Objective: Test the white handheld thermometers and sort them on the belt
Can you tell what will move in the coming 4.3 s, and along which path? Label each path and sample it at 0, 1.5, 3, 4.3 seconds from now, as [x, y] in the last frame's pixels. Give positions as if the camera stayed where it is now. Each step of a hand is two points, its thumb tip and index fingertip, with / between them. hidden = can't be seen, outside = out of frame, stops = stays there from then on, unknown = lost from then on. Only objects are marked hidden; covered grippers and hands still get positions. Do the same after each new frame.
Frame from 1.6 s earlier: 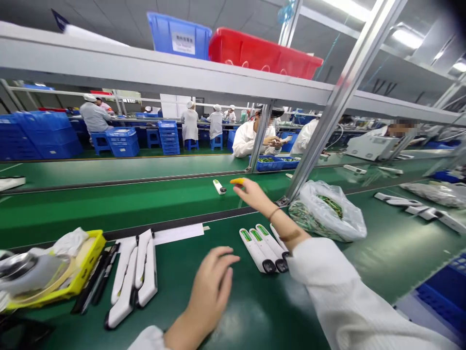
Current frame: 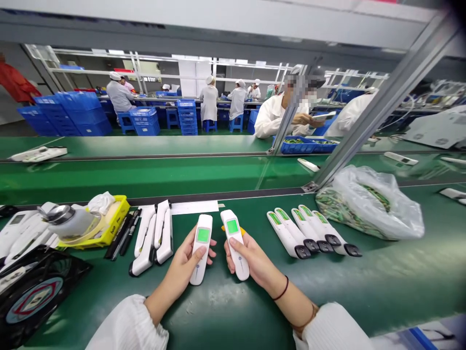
white handheld thermometer: [235, 244] [226, 250] [232, 249] [215, 253]
left hand: [207, 244]/[207, 228] [210, 256]/[194, 223] [201, 240]/[193, 222] [212, 255]/[185, 223]
right hand: [230, 237]/[230, 238] [225, 254]/[221, 259] [229, 239]/[226, 251] [202, 283]/[208, 291]

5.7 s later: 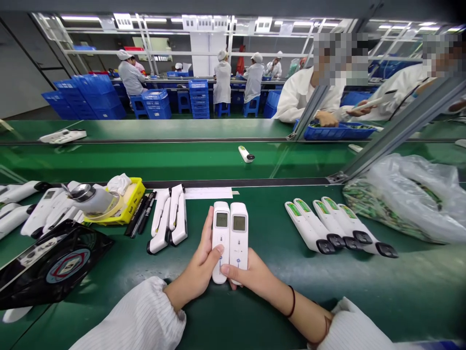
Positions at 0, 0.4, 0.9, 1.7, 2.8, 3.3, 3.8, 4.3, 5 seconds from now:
white handheld thermometer: [238, 241] [244, 229] [235, 263] [195, 196] [182, 218] stops
white handheld thermometer: [221, 242] [209, 230] [200, 224] [174, 202] [181, 202] stops
white handheld thermometer: [245, 154] [245, 154] [245, 154] [245, 154] [183, 158] [206, 255] [208, 248] [206, 235] [203, 236]
white handheld thermometer: [307, 227] [307, 227] [307, 227] [307, 227] [307, 227] [299, 220] [286, 226] [247, 225] [244, 234]
left hand: [222, 241]/[211, 209] [209, 229]/[196, 201] [199, 222]/[183, 197] [174, 223]/[182, 202] [197, 240]/[202, 217] [214, 252]/[221, 250] [217, 234]/[221, 236] [214, 225]/[203, 203] [209, 224]/[204, 207]
right hand: [221, 266]/[218, 265] [237, 246]/[232, 240] [235, 243]/[226, 244] [196, 203]/[199, 200] [203, 151]/[201, 150] [288, 232]/[290, 237] [304, 227]/[310, 224] [246, 212]/[241, 218] [239, 219]/[235, 224]

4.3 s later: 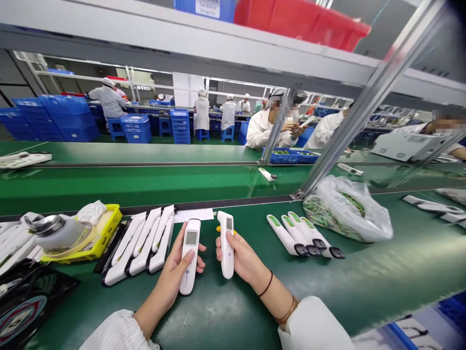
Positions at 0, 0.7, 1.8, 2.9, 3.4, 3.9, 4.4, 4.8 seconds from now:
white handheld thermometer: [189, 256] [186, 257] [193, 253] [180, 252] [184, 255] [185, 255] [190, 257] [189, 256]
white handheld thermometer: [226, 244] [224, 251] [214, 249] [198, 254] [202, 258] [203, 258] [208, 257] [209, 256]
left hand: [196, 247]/[185, 226] [191, 247]/[186, 230] [198, 259]/[183, 227] [198, 257]/[170, 227] [200, 260]/[176, 228] [201, 261]/[176, 229] [194, 255]/[181, 227] unknown
right hand: [225, 231]/[221, 237] [219, 238]/[216, 244] [214, 253]/[207, 254] [194, 276]/[193, 288] [186, 287]/[184, 288] [184, 293]/[180, 282] [191, 281]/[189, 285] [193, 284]/[187, 278]

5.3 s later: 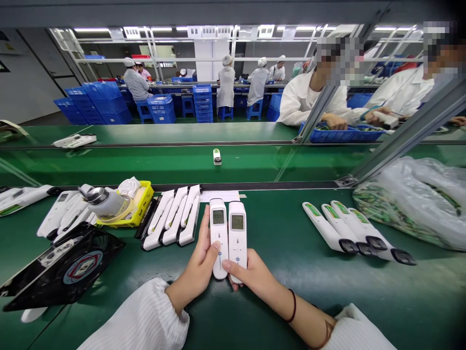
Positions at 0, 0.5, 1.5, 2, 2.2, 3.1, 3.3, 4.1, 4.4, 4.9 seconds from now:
white handheld thermometer: [219, 238] [215, 235] [257, 153] [250, 160] stops
white handheld thermometer: [237, 241] [240, 238] [267, 150] [257, 157] stops
white handheld thermometer: [217, 157] [217, 157] [198, 151] [204, 148] [228, 156] [233, 240] [227, 241] [239, 237] stops
white handheld thermometer: [326, 227] [326, 227] [326, 227] [320, 240] [316, 234] [259, 224] [256, 233] [248, 244] stops
left hand: [217, 237]/[207, 208] [216, 233]/[200, 207] [200, 161]/[196, 157] [191, 140]/[199, 142] [201, 148]/[214, 148] [232, 231]/[231, 222] [228, 228]/[214, 208] [237, 244]/[218, 208] stops
right hand: [221, 261]/[224, 271] [241, 241]/[227, 240] [258, 165]/[258, 164] [309, 213]/[311, 206] [305, 212]/[305, 204] [264, 221]/[260, 226] [256, 226]/[257, 231] [250, 246]/[245, 241] [253, 244]/[248, 254] [252, 245]/[247, 245]

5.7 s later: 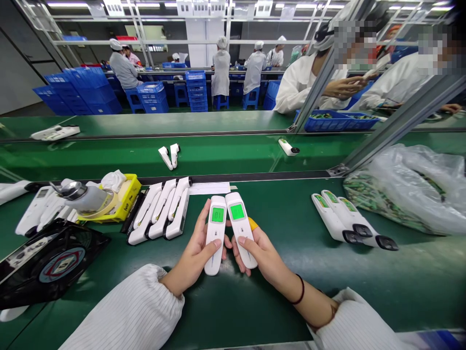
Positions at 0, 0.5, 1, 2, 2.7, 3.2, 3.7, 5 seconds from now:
white handheld thermometer: [215, 235] [205, 233] [206, 232] [209, 236] [215, 236] [193, 219] hidden [191, 197]
white handheld thermometer: [241, 230] [241, 229] [226, 235] [229, 236] [235, 235] [228, 211] [182, 216] [194, 215]
left hand: [221, 236]/[208, 201] [209, 219]/[199, 202] [224, 238]/[192, 202] [226, 240]/[196, 204] [215, 235]/[203, 203] [192, 220]/[173, 194] unknown
right hand: [236, 234]/[229, 225] [240, 225]/[236, 233] [222, 253]/[223, 263] [210, 267]/[212, 266] [217, 264]/[211, 254] [217, 221]/[221, 220] [196, 196]/[195, 192] [207, 227]/[206, 226]

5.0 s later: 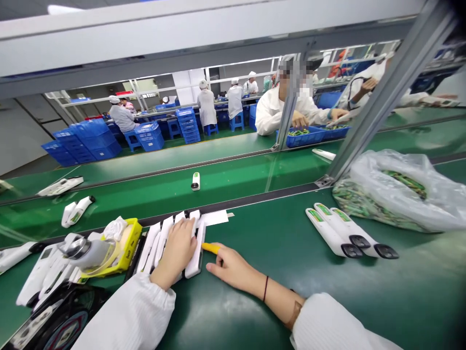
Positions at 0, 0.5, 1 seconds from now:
white handheld thermometer: [329, 232] [329, 232] [322, 242]
left hand: [192, 234]/[198, 220] [199, 188]/[192, 186] [178, 172]/[178, 181]
right hand: [208, 264]/[208, 261] [294, 236]/[290, 231] [335, 257]/[342, 257]

